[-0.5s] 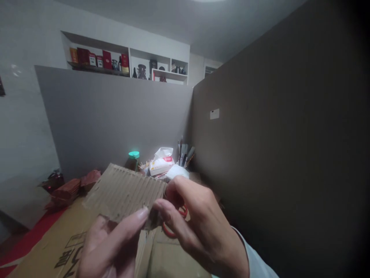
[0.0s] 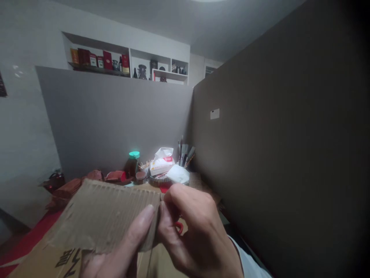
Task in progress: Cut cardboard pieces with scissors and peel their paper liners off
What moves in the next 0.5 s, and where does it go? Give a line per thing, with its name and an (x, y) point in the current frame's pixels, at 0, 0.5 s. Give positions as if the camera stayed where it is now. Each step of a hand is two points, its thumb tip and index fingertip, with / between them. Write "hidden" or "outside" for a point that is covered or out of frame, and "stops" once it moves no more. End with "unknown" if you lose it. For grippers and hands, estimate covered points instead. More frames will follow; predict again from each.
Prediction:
right hand: (166, 209)/(172, 225) (177, 211)/(183, 229)

